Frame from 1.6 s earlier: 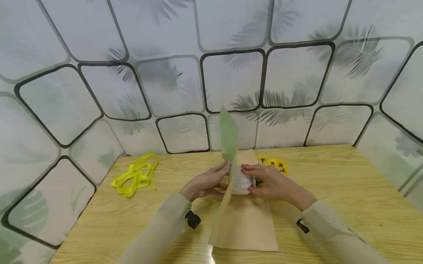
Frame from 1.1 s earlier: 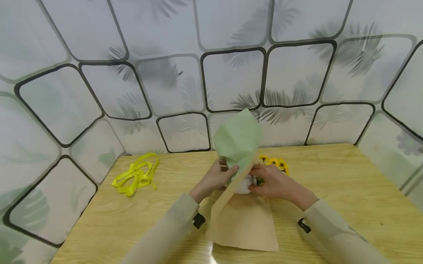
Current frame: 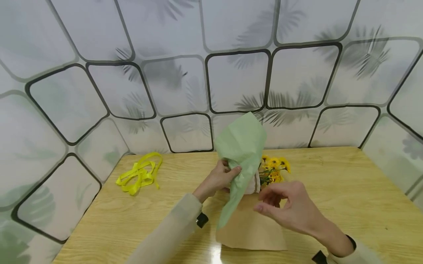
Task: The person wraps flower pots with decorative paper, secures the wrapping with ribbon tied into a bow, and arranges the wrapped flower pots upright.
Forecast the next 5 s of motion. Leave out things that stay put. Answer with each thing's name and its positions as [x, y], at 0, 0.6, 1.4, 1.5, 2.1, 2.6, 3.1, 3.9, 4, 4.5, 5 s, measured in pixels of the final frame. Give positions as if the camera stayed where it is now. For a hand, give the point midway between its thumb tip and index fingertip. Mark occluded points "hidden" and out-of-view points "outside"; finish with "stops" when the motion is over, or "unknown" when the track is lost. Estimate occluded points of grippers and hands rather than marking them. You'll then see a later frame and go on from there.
green and tan wrapping paper: [242, 180] [244, 179] [253, 182] [256, 183] [257, 184] [257, 185] [257, 184] [259, 187] [260, 186] [259, 187] [258, 190]
white pot of yellow sunflowers: [260, 177] [269, 173] [280, 165] [281, 161] [281, 160] [283, 160] [282, 164] [283, 158] [285, 158] [285, 161] [285, 165]
right hand: [254, 204] [240, 210] [282, 224] [286, 225] [300, 214] [268, 156] [255, 124] [268, 147] [269, 153] [256, 166] [245, 180]

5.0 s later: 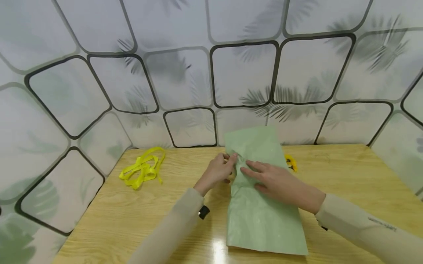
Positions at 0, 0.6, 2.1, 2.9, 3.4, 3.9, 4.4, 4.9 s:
green and tan wrapping paper: [262, 188] [261, 188] [261, 173] [250, 165] [253, 164] [253, 166] stops
white pot of yellow sunflowers: [291, 163] [288, 162] [269, 143] [231, 139] [234, 138] [241, 137] [234, 138] [233, 139]
left hand: [234, 157] [224, 151] [238, 173] [243, 177] [226, 160] [199, 177] [192, 183] [193, 187]
right hand: [249, 178] [249, 177] [249, 182] [253, 176] [243, 174] [239, 176] [234, 180] [231, 180]

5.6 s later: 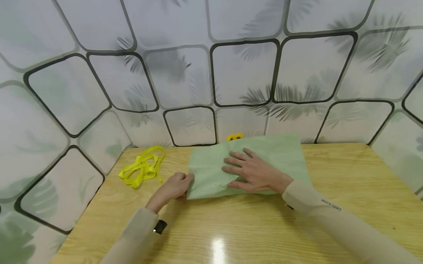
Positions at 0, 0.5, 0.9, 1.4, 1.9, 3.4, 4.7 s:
left hand: [192, 181] [196, 172] [195, 173] [195, 175] [194, 170] [197, 171] [204, 149]

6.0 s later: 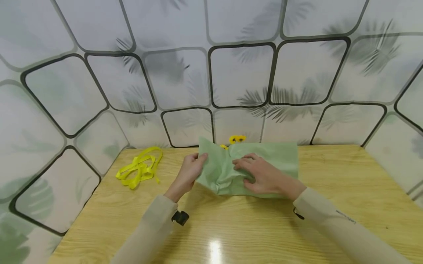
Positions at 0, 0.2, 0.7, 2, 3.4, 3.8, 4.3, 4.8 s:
white pot of yellow sunflowers: [236, 140] [236, 140] [231, 141] [225, 144] [221, 147] stops
left hand: [209, 154] [210, 152] [212, 152] [216, 154] [229, 173] [231, 179] stops
right hand: [239, 174] [239, 175] [234, 177] [229, 179] [236, 167] [235, 169] [235, 184] [234, 184]

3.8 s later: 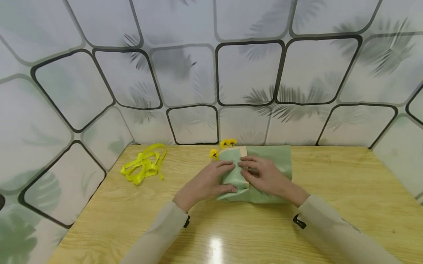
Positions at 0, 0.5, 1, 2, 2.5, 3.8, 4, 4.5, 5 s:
green and tan wrapping paper: [249, 175] [252, 172] [253, 171] [253, 172] [255, 173] [256, 177] [257, 177] stops
left hand: [236, 177] [236, 179] [233, 180] [236, 180] [238, 181] [238, 181] [238, 181] [239, 181] [249, 183]
right hand: [239, 168] [240, 183] [239, 183] [240, 181] [267, 179] [280, 179] [282, 167] [283, 162] [285, 162]

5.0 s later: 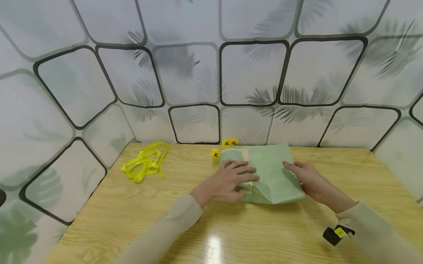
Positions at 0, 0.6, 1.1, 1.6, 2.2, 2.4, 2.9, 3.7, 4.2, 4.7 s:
green and tan wrapping paper: [260, 175] [258, 175] [249, 174] [245, 175] [245, 176] [241, 175] [237, 177] [233, 172] stops
left hand: [251, 183] [252, 186] [248, 178] [245, 181] [239, 180] [237, 180] [227, 161] [225, 163] [223, 164] [227, 164]
right hand: [287, 163] [276, 167] [259, 156] [251, 157] [250, 161] [246, 162] [235, 164] [225, 171] [235, 180] [235, 177]

